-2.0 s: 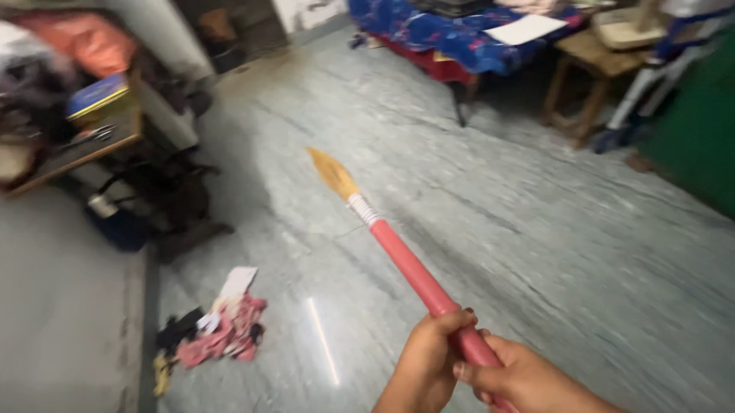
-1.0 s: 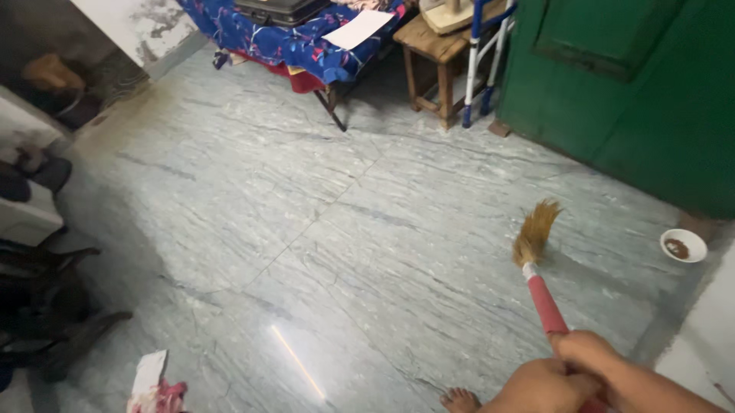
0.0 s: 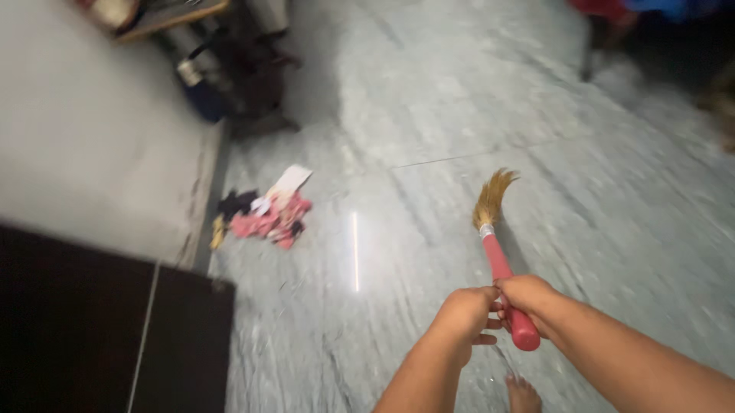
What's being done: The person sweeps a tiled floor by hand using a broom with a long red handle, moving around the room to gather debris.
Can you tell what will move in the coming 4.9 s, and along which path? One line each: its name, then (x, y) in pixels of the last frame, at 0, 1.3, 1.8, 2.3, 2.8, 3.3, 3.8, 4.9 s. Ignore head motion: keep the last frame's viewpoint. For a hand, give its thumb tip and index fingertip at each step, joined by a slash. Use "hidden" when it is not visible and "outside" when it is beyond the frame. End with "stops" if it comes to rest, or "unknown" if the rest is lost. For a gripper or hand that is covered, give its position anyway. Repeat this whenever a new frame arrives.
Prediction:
grass broom with red handle: (494, 250) (495, 226) (661, 297) (624, 283) (523, 250) (381, 221) (403, 179) (696, 254)
left hand: (495, 291)/(506, 302) (499, 289)/(517, 297) (687, 385)/(680, 362) (640, 355)/(629, 350) (551, 319)/(537, 315) (449, 267)/(440, 270) (509, 243)/(478, 236) outside/(714, 264)
right hand: (495, 283)/(494, 293) (502, 269)/(493, 283) (659, 326)/(646, 345) (610, 315)/(602, 331) (526, 294)/(524, 307) (417, 259)/(417, 267) (451, 231)/(446, 229) (688, 298)/(683, 318)

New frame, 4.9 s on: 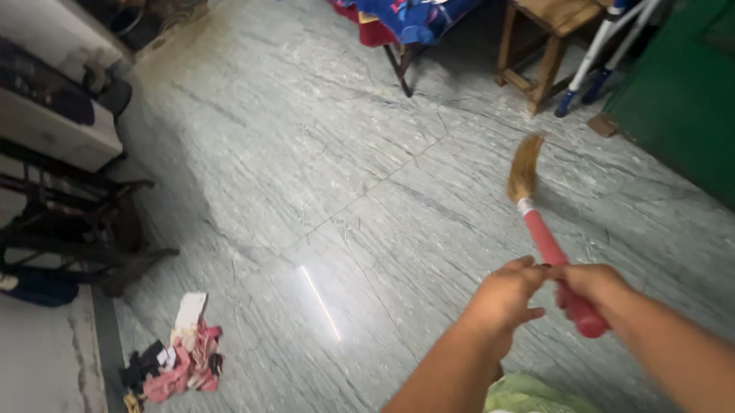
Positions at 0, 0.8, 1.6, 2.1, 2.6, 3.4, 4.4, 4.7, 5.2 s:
grass broom with red handle: (537, 228) (298, 270) (265, 237) (386, 177) (404, 210) (292, 304) (237, 272) (292, 182) (351, 181)
left hand: (546, 271)/(533, 260) (317, 286)/(334, 281) (299, 268)/(315, 265) (418, 210)/(414, 208) (409, 234)/(424, 239) (301, 326)/(320, 322) (271, 265)/(298, 258) (327, 186)/(340, 192) (383, 187)/(399, 191)
right hand: (550, 270)/(555, 288) (329, 284)/(335, 296) (310, 266)/(311, 274) (413, 214)/(409, 225) (420, 244)/(416, 255) (310, 326)/(320, 340) (280, 261)/(287, 277) (325, 188)/(328, 200) (381, 189)/(383, 203)

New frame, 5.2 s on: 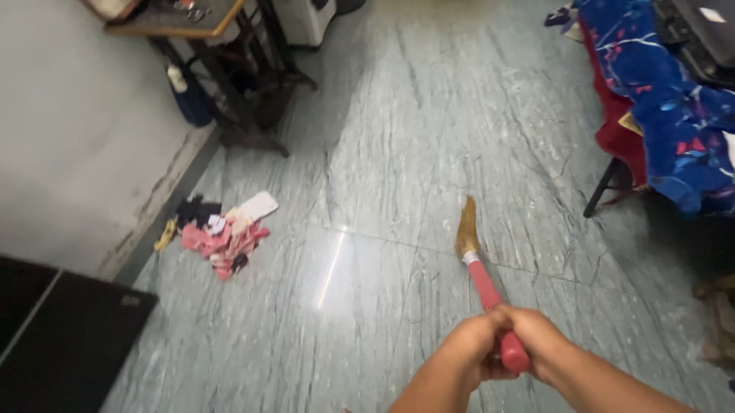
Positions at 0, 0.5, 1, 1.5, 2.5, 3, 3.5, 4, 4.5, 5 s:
grass broom with red handle: (478, 273) (372, 289) (277, 289) (271, 268) (533, 220) (578, 308) (495, 292) (381, 261) (343, 249) (481, 204)
left hand: (506, 315)/(514, 329) (400, 335)/(413, 341) (310, 333)/(325, 334) (317, 330)/(326, 325) (576, 317)/(580, 324) (592, 329)/(594, 352) (493, 320)/(504, 340) (389, 291)/(397, 290) (402, 290)/(407, 292) (538, 295)/(533, 292)
right hand: (496, 306)/(486, 319) (386, 331)/(381, 344) (305, 325)/(302, 338) (316, 311)/(310, 322) (552, 252)/(517, 268) (569, 311)/(551, 319) (480, 311)/(481, 325) (380, 280)/(382, 291) (363, 280)/(366, 279) (479, 249)/(485, 241)

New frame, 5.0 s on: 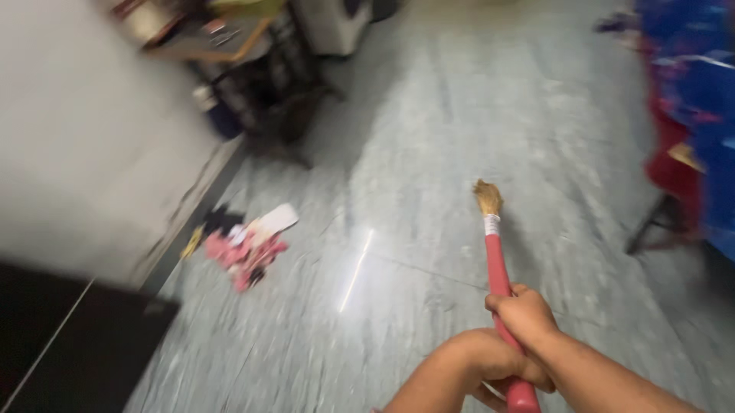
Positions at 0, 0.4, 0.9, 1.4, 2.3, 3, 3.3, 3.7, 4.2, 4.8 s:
grass broom with red handle: (495, 252) (655, 304) (625, 315) (550, 304) (336, 289) (427, 215) (607, 203) (641, 242) (530, 204) (361, 218)
left hand: (550, 376)/(547, 368) outside (627, 367)/(625, 382) (558, 358)/(564, 383) (405, 348)/(425, 356) (509, 325)/(519, 332) (625, 302)/(632, 317) (686, 276)/(681, 290) (551, 231)/(563, 244) (395, 235)/(402, 242)
right hand: (491, 301)/(501, 290) (623, 359)/(631, 349) (598, 335)/(580, 353) (535, 328)/(529, 345) (358, 331)/(365, 331) (456, 268)/(465, 252) (589, 258)/(597, 263) (619, 269)/(622, 283) (522, 235)/(528, 251) (377, 242)/(390, 251)

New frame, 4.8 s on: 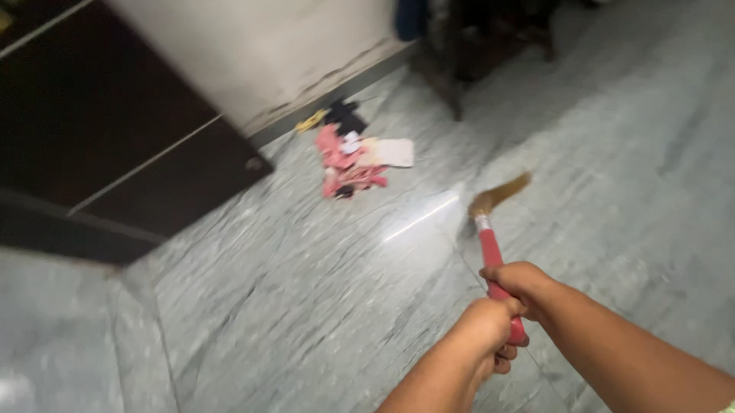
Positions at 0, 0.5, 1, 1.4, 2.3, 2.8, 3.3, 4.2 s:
grass broom with red handle: (489, 243) (437, 209) (551, 218) outside outside outside (641, 245) (716, 166)
left hand: (521, 307)/(523, 319) (519, 297)/(520, 307) (662, 326)/(672, 352) outside outside outside (701, 294)/(690, 311) outside
right hand: (484, 270)/(490, 286) (457, 259)/(463, 249) (566, 283)/(572, 260) outside outside (692, 303)/(683, 319) (609, 268)/(610, 298) outside/(725, 213)

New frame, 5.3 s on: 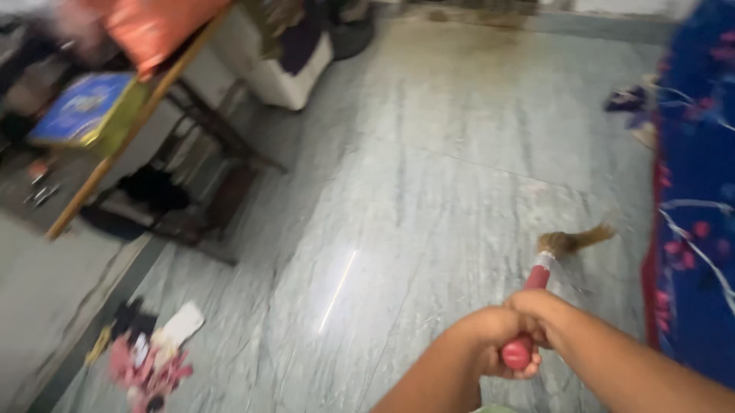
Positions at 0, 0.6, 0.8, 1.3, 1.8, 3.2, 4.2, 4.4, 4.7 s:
grass broom with red handle: (537, 276) (364, 307) (339, 327) (260, 364) (321, 258) (507, 227) (330, 276) (322, 254) (379, 201)
left hand: (541, 335)/(543, 335) (420, 336)/(425, 336) (390, 342)/(396, 342) (332, 368)/(339, 360) (420, 308)/(414, 297) (531, 276)/(533, 284) (362, 307)/(369, 314) (351, 283)/(359, 303) (362, 233)/(361, 231)
right hand: (497, 299)/(503, 312) (373, 347)/(384, 345) (348, 370)/(359, 362) (298, 390)/(302, 373) (364, 306)/(363, 277) (491, 273)/(495, 280) (343, 296)/(348, 308) (342, 274)/(345, 283) (393, 225)/(396, 227)

